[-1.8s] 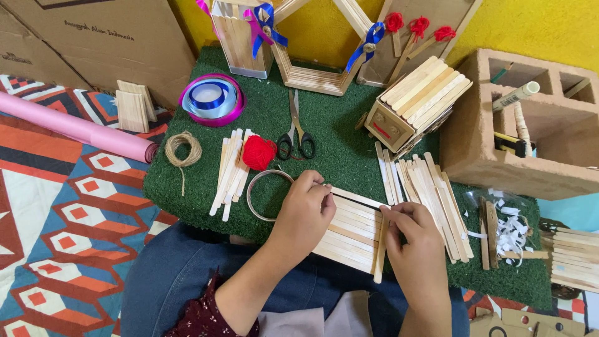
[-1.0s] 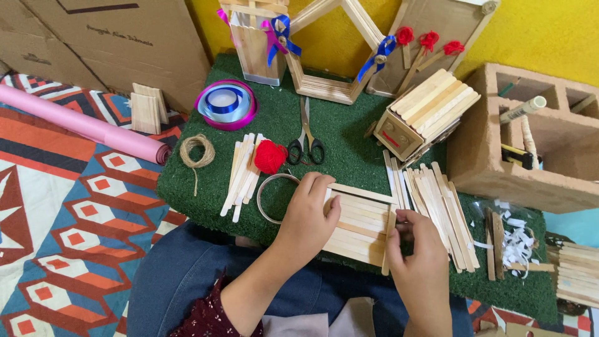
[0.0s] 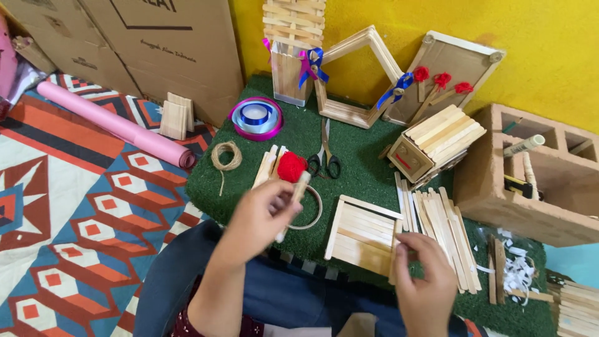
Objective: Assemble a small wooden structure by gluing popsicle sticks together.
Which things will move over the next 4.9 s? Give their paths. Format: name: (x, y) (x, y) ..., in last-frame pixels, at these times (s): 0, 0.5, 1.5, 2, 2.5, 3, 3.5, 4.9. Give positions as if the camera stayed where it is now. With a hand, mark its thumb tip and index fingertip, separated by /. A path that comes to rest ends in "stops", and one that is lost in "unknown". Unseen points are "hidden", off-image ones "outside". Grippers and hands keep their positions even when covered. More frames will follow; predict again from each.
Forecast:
wooden popsicle stick: (293, 206) (357, 252) (363, 253) (363, 254) (361, 253) (361, 256) (348, 242) (343, 248)
left hand: (301, 208)/(303, 200) (354, 261)/(371, 246) (357, 264)/(366, 252) (358, 265)/(366, 260) (358, 261)/(369, 253) (364, 263)/(374, 247) (349, 235)/(348, 225) (367, 247)/(358, 259)
right hand: (399, 248)/(395, 236) (374, 242)/(373, 234) (370, 251)/(371, 245) (370, 252)/(372, 245) (382, 252)/(387, 234) (455, 247)/(453, 244) (546, 283)/(539, 269) (380, 253)/(380, 248)

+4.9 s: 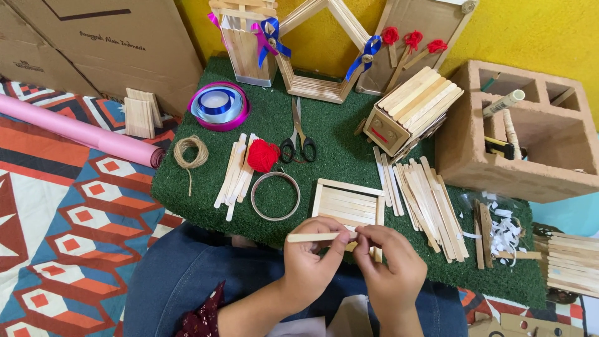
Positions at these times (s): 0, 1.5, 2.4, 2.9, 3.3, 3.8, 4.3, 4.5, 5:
wooden popsicle stick: (321, 237) (325, 250) (328, 255) (334, 258) (322, 246) (324, 249) (325, 245) stops
left hand: (345, 233)/(337, 246) (347, 240)/(336, 256) (348, 243)/(341, 252) (350, 246)/(345, 251) (345, 236)/(334, 252) stops

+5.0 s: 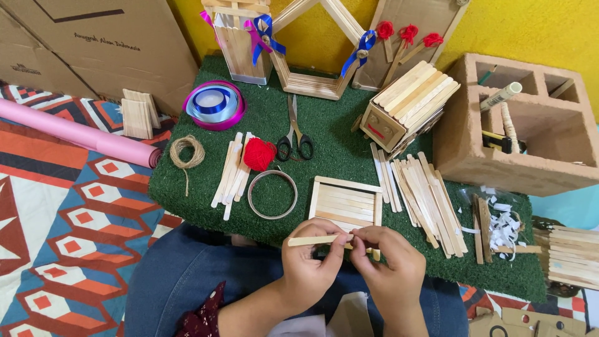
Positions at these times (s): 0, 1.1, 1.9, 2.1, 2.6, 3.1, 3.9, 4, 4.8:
wooden popsicle stick: (320, 240) (323, 256) (338, 195) (346, 195) (351, 197) (350, 191) stops
left hand: (343, 234)/(342, 241) (345, 243)/(337, 251) (311, 192)/(315, 194) (317, 186)/(320, 190) (329, 183)/(327, 195) (323, 193)/(327, 172) (319, 192)/(328, 176) (321, 190)/(327, 178) (320, 188)/(329, 183)
right hand: (357, 239)/(356, 237) (360, 235)/(358, 238) (535, 239)/(531, 232) (524, 236)/(521, 225) (376, 207)/(375, 202) (385, 196)/(384, 194) (381, 198)/(378, 197) (381, 198)/(379, 197) (387, 197)/(379, 192)

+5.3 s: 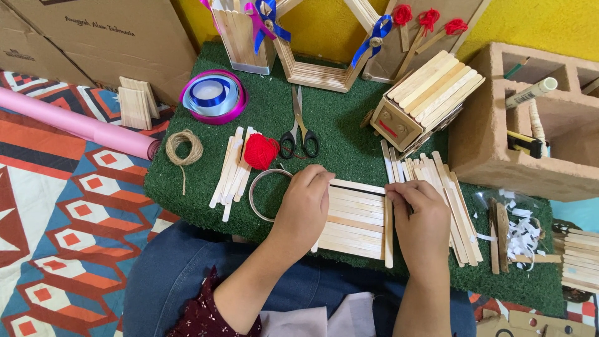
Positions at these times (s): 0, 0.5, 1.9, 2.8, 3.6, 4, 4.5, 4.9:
left hand: (325, 182)/(334, 176) (326, 182)/(334, 176) (328, 183)/(332, 181) (323, 186)/(329, 161) (325, 191)/(340, 174) (274, 175)/(279, 161) (221, 170)/(219, 172) (309, 236)/(316, 233)
right hand: (392, 191)/(386, 188) (392, 190)/(386, 189) (389, 192)/(386, 191) (408, 198)/(402, 184) (392, 198)/(386, 192) (438, 199)/(431, 193) (478, 218)/(469, 213) (395, 230)/(392, 211)

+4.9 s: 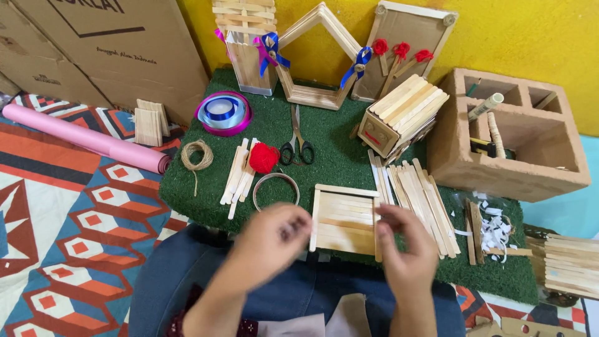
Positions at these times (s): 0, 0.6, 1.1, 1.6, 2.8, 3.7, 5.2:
wooden popsicle stick: (296, 227) (342, 226) (344, 248) (357, 252) (352, 247) (351, 246) (349, 255)
left hand: (307, 232)/(313, 230) (333, 226)/(335, 220) (346, 259)/(341, 264) (354, 266)/(355, 261) (344, 270)/(350, 259) (343, 263)/(347, 260) (351, 259)/(351, 258)
right hand: (381, 224)/(379, 208) (371, 235)/(368, 233) (353, 250)/(349, 246) (364, 254)/(362, 246) (354, 251)/(356, 248) (352, 248)/(354, 244) (370, 249)/(368, 246)

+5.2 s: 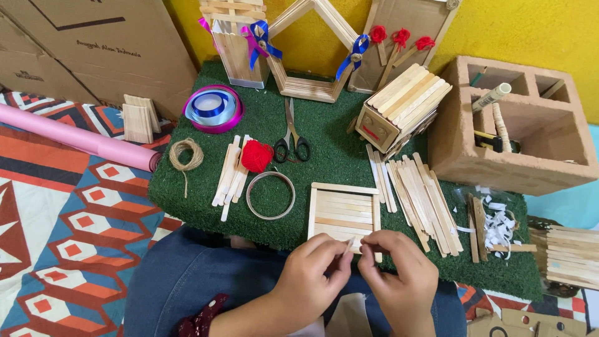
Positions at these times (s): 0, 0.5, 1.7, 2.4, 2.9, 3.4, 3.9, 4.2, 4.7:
wooden popsicle stick: (345, 251) (355, 249) (310, 236) (306, 220) (313, 231) (314, 240) stops
left hand: (348, 254)/(348, 253) (346, 277)/(356, 249) (301, 222)/(301, 223) (304, 214)/(304, 218) (342, 235)/(344, 237) (342, 237)/(342, 239) stops
right hand: (368, 244)/(365, 241) (360, 245)/(361, 246) (527, 249)/(512, 237) (463, 236)/(463, 225) (356, 244)/(357, 234) (347, 248)/(350, 239) stops

